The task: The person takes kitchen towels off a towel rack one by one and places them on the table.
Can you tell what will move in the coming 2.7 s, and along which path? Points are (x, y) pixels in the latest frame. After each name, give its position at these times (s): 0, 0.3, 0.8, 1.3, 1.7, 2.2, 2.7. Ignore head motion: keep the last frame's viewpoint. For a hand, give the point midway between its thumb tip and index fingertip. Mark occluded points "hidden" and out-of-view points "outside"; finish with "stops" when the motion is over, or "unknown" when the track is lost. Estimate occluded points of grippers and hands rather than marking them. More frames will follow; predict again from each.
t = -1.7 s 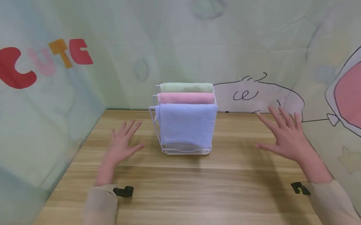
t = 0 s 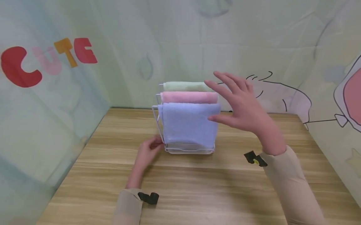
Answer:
right hand: (201, 102) (191, 105) (184, 110) (184, 109) stops

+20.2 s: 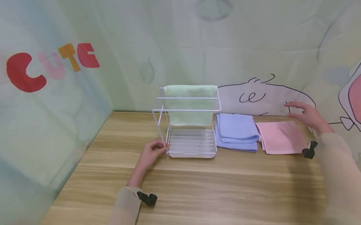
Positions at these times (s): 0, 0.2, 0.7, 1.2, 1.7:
right hand: (275, 110) (275, 108) (274, 103) (270, 94) unknown

